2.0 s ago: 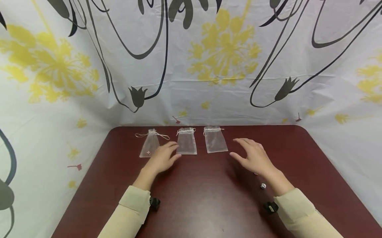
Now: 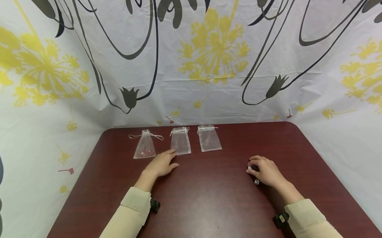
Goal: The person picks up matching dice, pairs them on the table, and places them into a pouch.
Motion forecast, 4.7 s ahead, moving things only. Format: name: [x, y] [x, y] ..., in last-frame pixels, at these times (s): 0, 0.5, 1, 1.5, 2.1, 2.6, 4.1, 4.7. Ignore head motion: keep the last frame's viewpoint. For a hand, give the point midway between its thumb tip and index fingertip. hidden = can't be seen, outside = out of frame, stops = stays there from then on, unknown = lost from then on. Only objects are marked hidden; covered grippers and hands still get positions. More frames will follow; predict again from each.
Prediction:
white die: [249, 168] [249, 163] [240, 161] [211, 159] [191, 164] [190, 179] [191, 183] [191, 183]
right hand: [250, 169] [249, 164] [240, 162] [211, 161] [191, 167] [191, 182] [231, 163] [251, 164]

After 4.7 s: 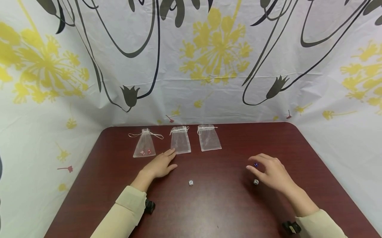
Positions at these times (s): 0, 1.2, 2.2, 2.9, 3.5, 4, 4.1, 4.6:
white die: [256, 182] [256, 182] [236, 164] [204, 169] [201, 183] stops
right hand: [251, 164] [256, 183] [237, 165] [205, 170] [201, 185] [202, 179] [203, 174] [206, 152]

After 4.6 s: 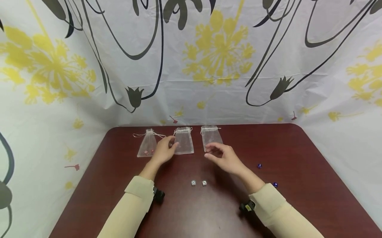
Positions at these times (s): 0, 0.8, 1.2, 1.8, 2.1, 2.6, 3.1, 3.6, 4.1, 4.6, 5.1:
sheer white drawstring pouch: [184, 141] [184, 142] [186, 142] [195, 141] [198, 146] [200, 152] [199, 157] [197, 159] stops
left hand: [180, 140] [180, 143] [184, 140] [190, 142] [193, 147] [195, 152] [196, 145] [195, 145] [194, 146] [195, 149] [190, 151]
right hand: [208, 152] [212, 150] [212, 150] [214, 146] [215, 144] [215, 146] [212, 149] [211, 148] [207, 149] [207, 152] [207, 153]

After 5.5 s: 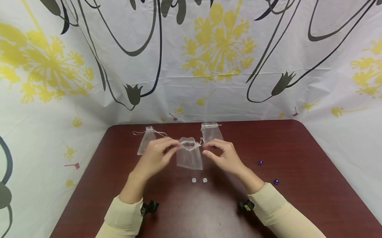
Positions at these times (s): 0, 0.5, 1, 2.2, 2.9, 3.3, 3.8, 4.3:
white die: [194, 180] [194, 180] [194, 180] [194, 178] [198, 162] [203, 145] [197, 139] [193, 156]
sheer white drawstring pouch: [189, 155] [183, 153] [174, 152] [174, 153] [176, 155] [178, 155] [188, 157] [193, 157]
left hand: [184, 148] [177, 146] [168, 145] [168, 147] [171, 148] [174, 148] [185, 149] [189, 148]
right hand: [207, 151] [205, 152] [199, 154] [194, 182] [199, 165] [203, 147] [197, 142] [191, 142]

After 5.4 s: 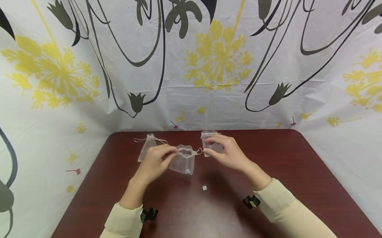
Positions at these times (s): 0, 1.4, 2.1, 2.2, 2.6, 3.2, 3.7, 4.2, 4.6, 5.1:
white die: [188, 171] [186, 173] [186, 174] [186, 173] [186, 174] [189, 174] [196, 175] [190, 173] [195, 173] [198, 169]
white die: [205, 188] hidden [204, 186] [204, 183] [205, 163] [204, 146] [195, 146] [186, 171] [191, 172] [195, 168]
sheer white drawstring pouch: [183, 161] [181, 162] [181, 163] [182, 163] [182, 163] [186, 163] [192, 165] [189, 162] [189, 162] [191, 159]
left hand: [181, 153] [180, 155] [180, 156] [180, 156] [181, 156] [185, 156] [192, 156] [189, 155] [188, 153] [182, 149]
right hand: [207, 147] [204, 184] [208, 189] [207, 186] [208, 166] [207, 148] [197, 149] [200, 152] [202, 158] [208, 157]

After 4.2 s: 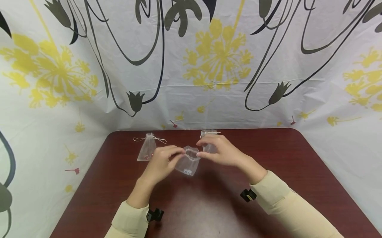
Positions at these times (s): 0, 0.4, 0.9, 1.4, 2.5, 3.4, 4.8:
white die: [189, 173] [194, 172] [198, 168] [198, 166] [183, 162] [186, 157] [186, 155]
white die: [186, 171] [191, 172] [194, 168] [195, 164] [179, 162] [183, 156] hidden
sheer white drawstring pouch: [188, 162] [189, 161] [191, 159] [192, 158] [178, 155] [179, 147] [182, 145]
left hand: [189, 154] [187, 153] [181, 149] [173, 149] [158, 145] [159, 143] [187, 145]
right hand: [200, 151] [202, 158] [207, 156] [211, 155] [201, 145] [194, 134] [226, 138]

